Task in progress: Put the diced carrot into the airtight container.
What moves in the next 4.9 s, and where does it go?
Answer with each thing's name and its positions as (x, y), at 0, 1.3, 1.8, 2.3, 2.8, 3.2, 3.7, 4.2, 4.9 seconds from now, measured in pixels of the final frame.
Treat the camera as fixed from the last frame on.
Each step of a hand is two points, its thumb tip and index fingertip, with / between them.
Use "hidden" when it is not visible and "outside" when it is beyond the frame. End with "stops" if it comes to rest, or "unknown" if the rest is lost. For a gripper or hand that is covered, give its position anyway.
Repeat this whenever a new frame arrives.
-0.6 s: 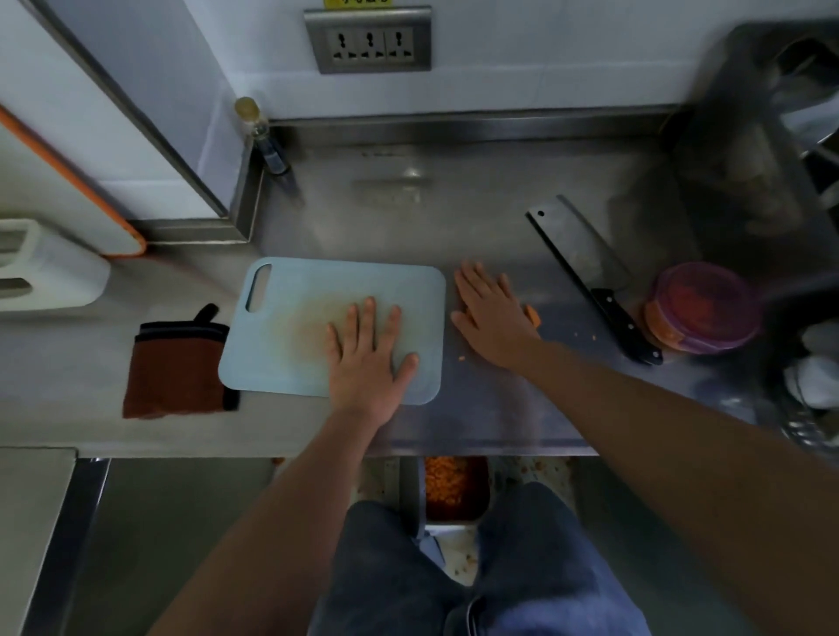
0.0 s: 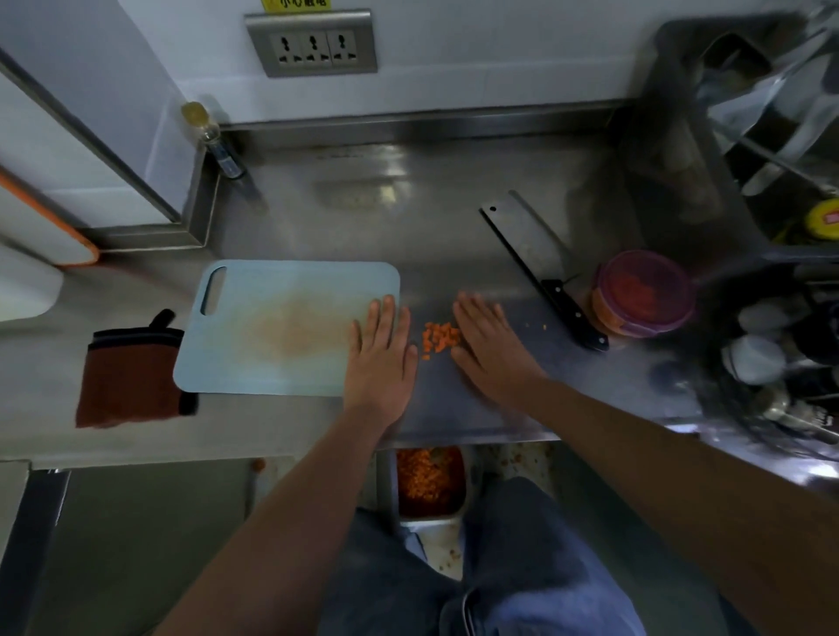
light blue cutting board: (291, 328) (291, 328) (291, 328) (295, 327) (315, 301) (396, 241) (400, 233) stops
small pile of diced carrot: (440, 338) (447, 342) (432, 372) (418, 379) (418, 379) (418, 379) (418, 379) (427, 387) (424, 397)
left hand: (413, 343)/(402, 302) (407, 355)/(392, 316) (381, 360)/(366, 325) (255, 382)/(270, 386) (282, 344)/(276, 343) (304, 337)/(307, 327) (397, 365)/(376, 329) (401, 381)/(382, 342) (388, 434)/(429, 473)
right hand: (453, 342)/(457, 302) (464, 364)/(465, 316) (449, 369)/(438, 336) (386, 383)/(368, 351) (418, 313)/(432, 313) (468, 287)/(460, 291) (470, 307)/(461, 303) (450, 371)/(466, 329) (436, 373)/(426, 337)

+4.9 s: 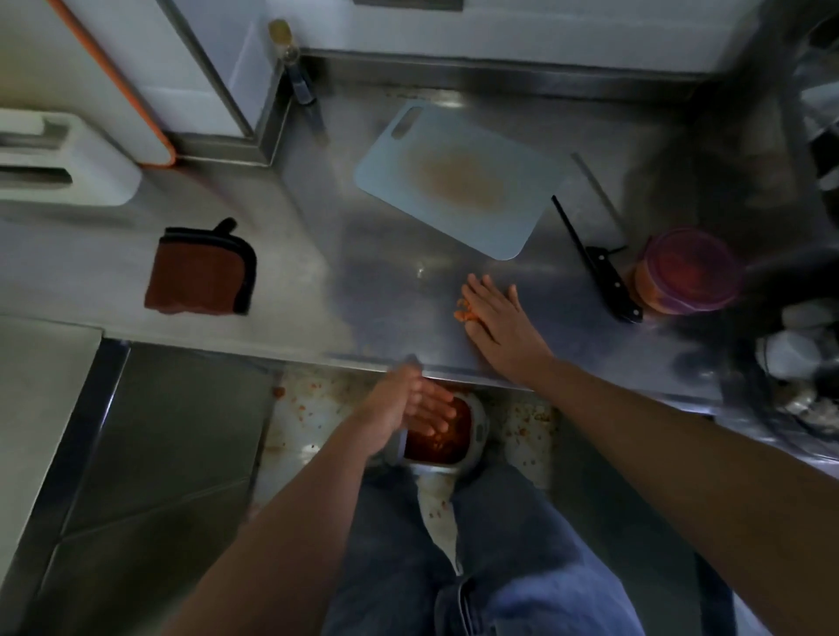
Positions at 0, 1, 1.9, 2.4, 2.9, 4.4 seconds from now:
small pile of diced carrot: (467, 312) (489, 376) (492, 406) (464, 432) (435, 422) (443, 441)
left hand: (415, 363)/(447, 403) (438, 381)/(486, 392) (460, 380)/(486, 376) (440, 383)/(468, 389) (429, 377)/(453, 378) (450, 390)/(462, 392)
right hand: (469, 316)/(464, 282) (490, 343)/(496, 301) (499, 382)/(491, 344) (476, 413)/(458, 373) (455, 388)/(440, 355) (467, 428)/(456, 389)

